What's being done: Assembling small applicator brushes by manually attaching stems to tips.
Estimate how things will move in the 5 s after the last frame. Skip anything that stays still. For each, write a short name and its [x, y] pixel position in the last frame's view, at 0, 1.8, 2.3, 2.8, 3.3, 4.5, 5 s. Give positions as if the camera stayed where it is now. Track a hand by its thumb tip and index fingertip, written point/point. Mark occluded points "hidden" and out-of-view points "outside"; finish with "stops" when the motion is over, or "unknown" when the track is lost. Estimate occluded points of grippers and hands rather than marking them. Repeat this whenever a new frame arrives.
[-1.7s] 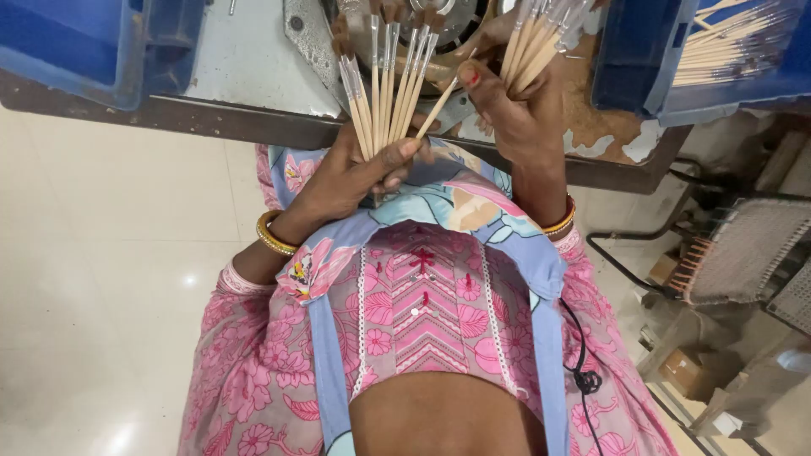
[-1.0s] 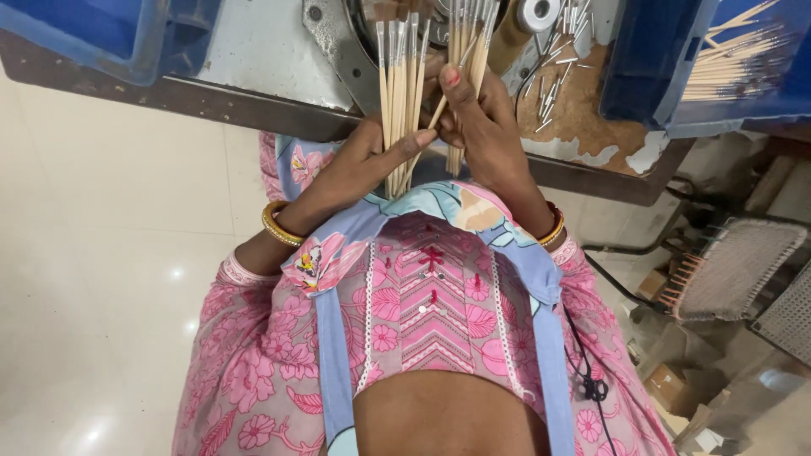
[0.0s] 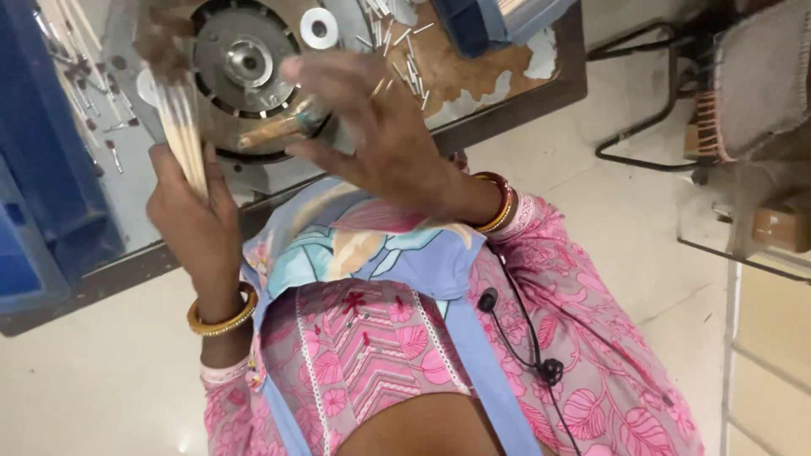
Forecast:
left hand: [205, 161]/[197, 170] [182, 139]/[172, 137] [184, 123]/[177, 129] [183, 123]/[174, 124] [190, 123]/[181, 122] [199, 126]/[186, 125] [199, 122]/[187, 119]

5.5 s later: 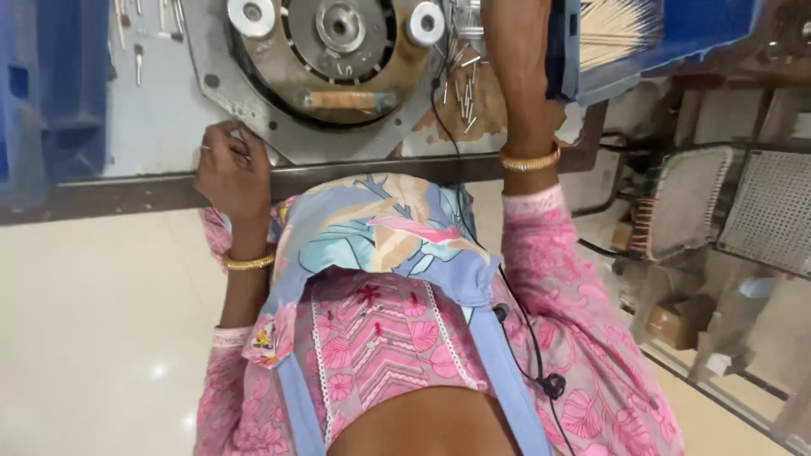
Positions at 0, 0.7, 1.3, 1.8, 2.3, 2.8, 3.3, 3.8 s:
handful of silver brush tips: [470, 18] [431, 96] stops
thin green stick: hidden hidden [495, 73] [486, 89] [475, 109] [463, 132] [438, 157] [417, 96]
silver brush tip with brown bristles: hidden hidden hidden hidden hidden [396, 114] [341, 127] [339, 122]
left hand: [246, 125]/[239, 122] [248, 144]/[239, 140] [298, 156]/[290, 150] [321, 175]/[313, 164] [323, 179]/[315, 167] [385, 140]/[390, 117] [331, 127]/[339, 120] [329, 126]/[339, 116]
right hand: outside [461, 67]/[469, 64] [489, 66]/[496, 60] [510, 58]/[501, 59] [450, 81]/[456, 69] [407, 116]/[410, 111] [393, 127]/[389, 104] [405, 112]/[392, 102]

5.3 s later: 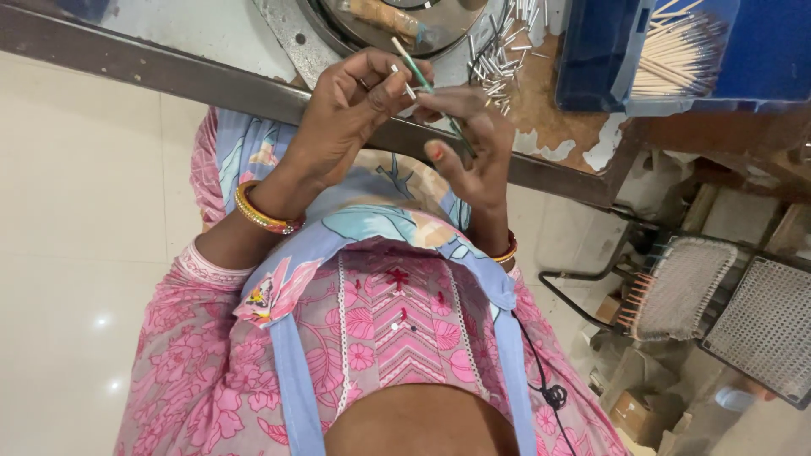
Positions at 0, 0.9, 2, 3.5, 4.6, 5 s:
thin green stick: [428, 89] [420, 102] [475, 83] [520, 65] [470, 104] [464, 85]
silver brush tip with brown bristles: [403, 82] [382, 58] [417, 100] [194, 6] [211, 13] [211, 13]
silver brush tip with brown bristles: hidden hidden hidden hidden [431, 106] [405, 63]
left hand: [395, 78]/[406, 77] [375, 55]/[382, 55] [405, 100]/[420, 95] [192, 31]/[183, 23] [428, 117]/[430, 92] [395, 67]/[404, 61]
right hand: [430, 128]/[431, 98] [430, 116]/[427, 95] [426, 82]/[426, 82] [509, 66]/[521, 56] [445, 106]/[450, 93] [417, 91]/[427, 73]

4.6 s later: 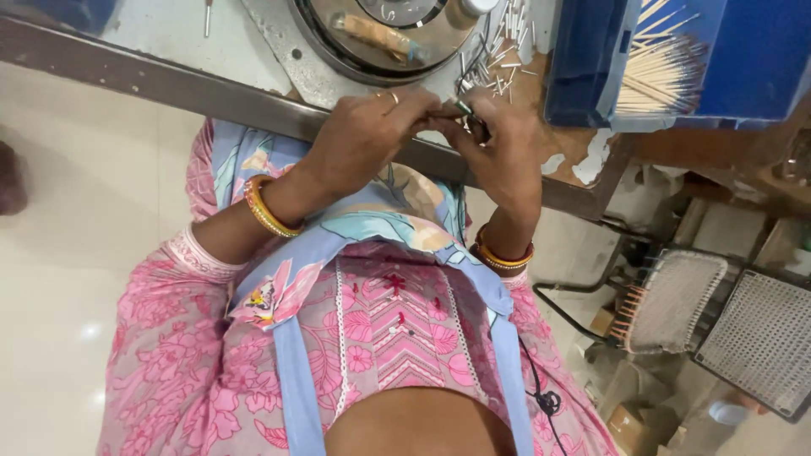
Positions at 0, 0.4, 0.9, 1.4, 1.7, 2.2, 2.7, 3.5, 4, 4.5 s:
thin green stick: [469, 113] [464, 95] [430, 97] [419, 97] [419, 99] [472, 83] [478, 71] [549, 61] [522, 72] [483, 90]
silver brush tip with brown bristles: [431, 114] [408, 71] [391, 61] [386, 57] [392, 65] [415, 96] [412, 95] [185, 2] outside [210, 12]
left hand: [428, 125]/[431, 101] [397, 76]/[406, 70] [384, 63]/[388, 61] [380, 62]/[384, 55] [397, 79]/[397, 71] [400, 102]/[416, 97] [398, 103]/[417, 98] [215, 25]/[196, 19] [226, 8]/[210, 2] [420, 85]/[434, 65]
right hand: [445, 114]/[450, 102] [418, 99]/[428, 82] [433, 106]/[424, 75] [424, 111]/[417, 77] [426, 114]/[419, 86] [429, 82]/[426, 77] [437, 77]/[428, 83] [528, 50]/[534, 47] [514, 60]/[524, 60] [455, 81]/[462, 80]

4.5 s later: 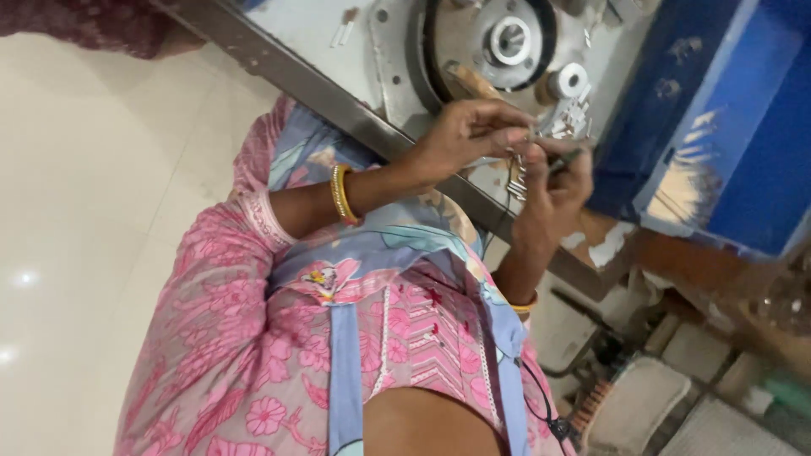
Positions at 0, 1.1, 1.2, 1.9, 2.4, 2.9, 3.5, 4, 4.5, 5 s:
thin green stick: [564, 161] [520, 145] [516, 146] [533, 149] [580, 140] [555, 148] [592, 164] [564, 152] [567, 147] [604, 161]
silver brush tip with brown bristles: [530, 137] [518, 107] [517, 108] [522, 105] [532, 146] [514, 120] [366, 24] [342, 21] [351, 28] [351, 28]
left hand: [513, 142]/[527, 129] [503, 106]/[505, 103] [503, 107]/[504, 103] [501, 123]/[510, 116] [503, 146]/[514, 143] [492, 125]/[503, 126] [354, 42]/[342, 36] [329, 32]/[321, 24] [424, 83]/[420, 73] [444, 108]/[439, 101]
right hand: [542, 147]/[547, 148] [517, 154]/[522, 131] [515, 154]/[520, 133] [533, 154]/[529, 142] [544, 139]/[534, 136] [528, 139]/[517, 137] [574, 157]/[580, 159] [546, 151]/[562, 155] [548, 146]/[558, 150] [587, 145]/[584, 139]

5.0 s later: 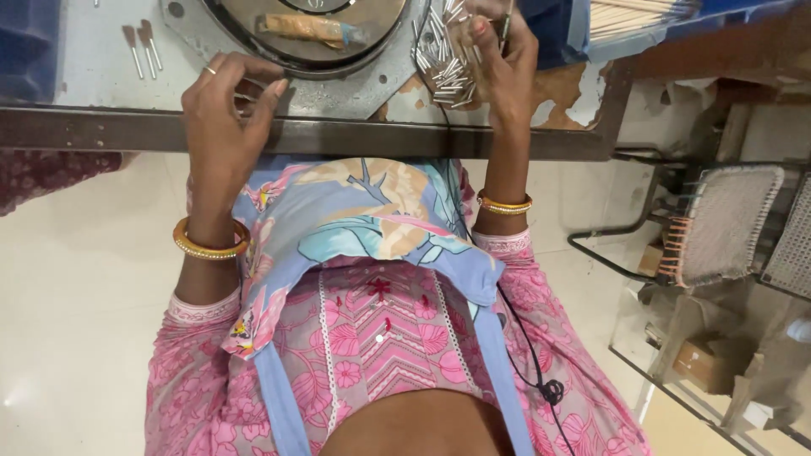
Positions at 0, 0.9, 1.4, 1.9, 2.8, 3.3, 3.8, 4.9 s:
thin green stick: [506, 28] [432, 81] [407, 86] [361, 93] [364, 93] [393, 64] [375, 93] [479, 37]
silver brush tip with brown bristles: hidden [363, 95] [333, 82] [301, 67] [294, 64] [335, 91] [312, 64] [152, 42]
left hand: [283, 82]/[274, 78] [367, 110]/[364, 80] [337, 80]/[340, 78] [308, 67]/[310, 58] [312, 74]/[318, 61] [335, 101]/[350, 85] [320, 83]/[335, 69] [159, 68]/[149, 68]
right hand: [476, 22]/[474, 16] [392, 93]/[390, 82] [359, 95]/[370, 80] [359, 101]/[349, 74] [369, 101]/[362, 90] [349, 69]/[351, 71] [345, 89]/[352, 86] [461, 50]/[470, 42]

